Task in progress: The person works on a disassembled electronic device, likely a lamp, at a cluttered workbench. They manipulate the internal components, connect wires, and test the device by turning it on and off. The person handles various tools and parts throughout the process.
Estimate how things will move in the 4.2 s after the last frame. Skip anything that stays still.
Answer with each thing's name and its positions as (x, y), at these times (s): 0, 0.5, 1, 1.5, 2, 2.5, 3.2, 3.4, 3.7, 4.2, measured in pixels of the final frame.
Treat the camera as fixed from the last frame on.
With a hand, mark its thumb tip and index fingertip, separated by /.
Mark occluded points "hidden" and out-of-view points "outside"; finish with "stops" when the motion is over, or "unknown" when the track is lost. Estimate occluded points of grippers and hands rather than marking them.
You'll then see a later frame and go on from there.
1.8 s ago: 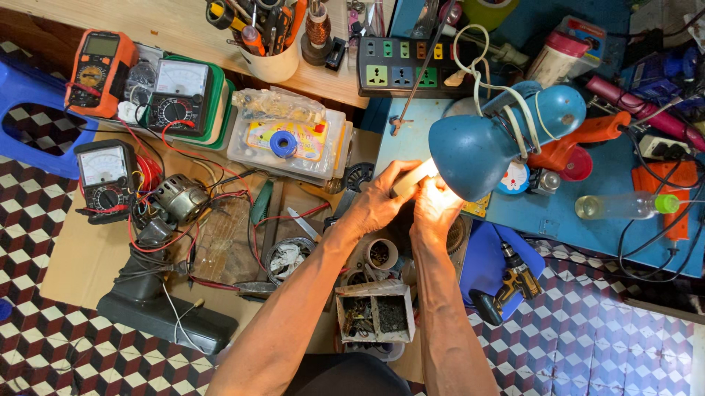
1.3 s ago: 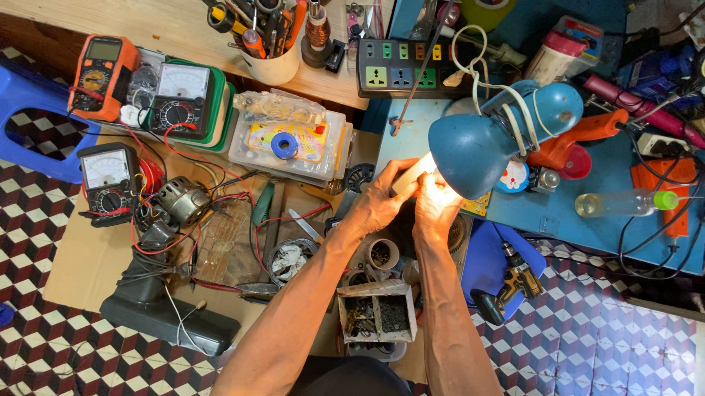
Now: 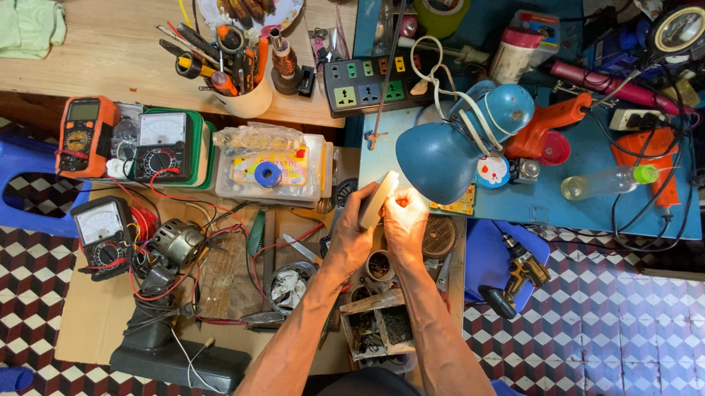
grey-beige plastic device housing: (378, 199) (361, 210) (374, 214) (362, 210) (357, 205) (362, 206) (314, 237) (301, 303) (263, 376) (178, 337)
thin pale yellow wire: hidden (381, 195) (392, 197) (384, 197) (380, 193) (376, 194) (435, 246) (436, 205) (412, 173) (445, 173)
left hand: (383, 217)/(375, 187) (370, 218)/(363, 195) (377, 231)/(370, 199) (371, 221)/(365, 198) (369, 218)/(363, 200) (371, 218)/(365, 197) (305, 242)/(310, 227) (286, 308)/(290, 289) (247, 392)/(242, 370) (165, 347)/(168, 324)
right hand: (388, 193)/(388, 202) (376, 202)/(379, 210) (379, 204)/(383, 214) (389, 204)/(388, 209) (385, 194)/(382, 200) (381, 194)/(380, 202) (444, 257)/(443, 254) (445, 229)/(444, 226) (417, 190)/(416, 192) (407, 224)/(402, 219)

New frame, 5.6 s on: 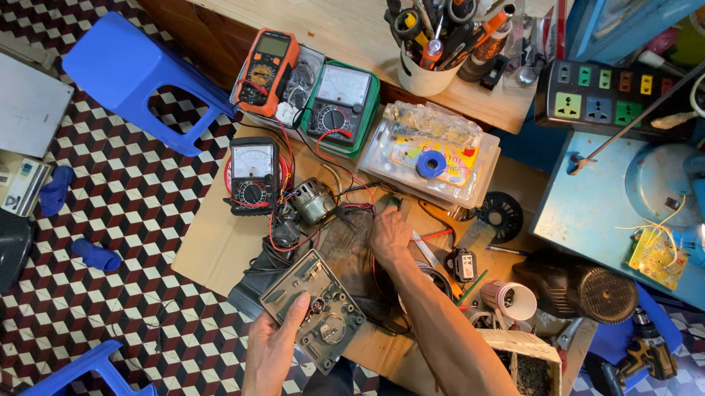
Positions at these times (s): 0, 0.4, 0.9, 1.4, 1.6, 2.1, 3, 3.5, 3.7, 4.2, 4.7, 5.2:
grey-beige plastic device housing: (313, 309) (310, 314) (298, 306) (453, 261) (540, 239) (605, 215) (627, 244) (612, 250) (614, 252) (616, 249) (619, 248) (628, 250)
green-handled utility knife: (390, 205) (389, 207) (410, 255) (564, 325) (614, 328) (624, 336) (600, 310) (575, 305) (577, 306) (575, 301) (577, 298) (590, 303)
left hand: (302, 299)/(308, 294) (299, 300)/(309, 301) (287, 294)/(298, 285) (449, 255)/(450, 239) (550, 234)/(547, 219) (610, 221)/(596, 207) (613, 258)/(645, 206) (615, 271)/(624, 217) (614, 272)/(628, 222) (621, 264)/(638, 217) (628, 265)/(649, 218) (631, 265)/(652, 227)
right hand: (375, 220)/(393, 208) (369, 219)/(393, 212) (427, 290)/(406, 275) (574, 362)/(554, 355) (634, 365)/(607, 362) (665, 355)/(649, 319) (638, 280)/(619, 256) (629, 266)/(606, 244) (630, 268)/(602, 247) (626, 259)/(608, 263) (627, 263)/(607, 262) (637, 269)/(614, 267)

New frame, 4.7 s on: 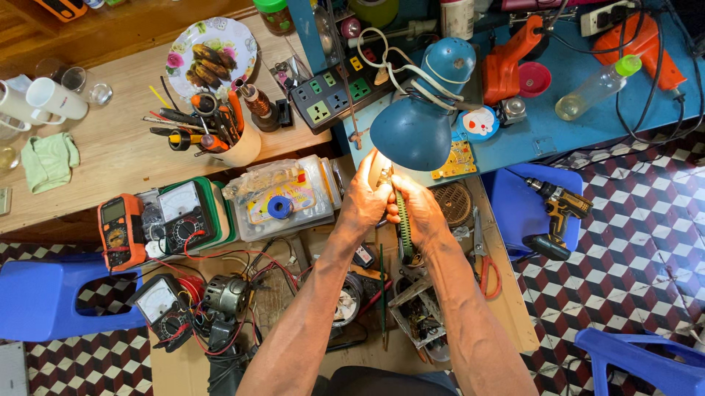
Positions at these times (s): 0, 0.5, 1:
green-handled utility knife: (402, 217) (411, 213) (426, 215)
right hand: (396, 175)/(388, 183) (403, 175)/(394, 183) (398, 180)/(394, 158)

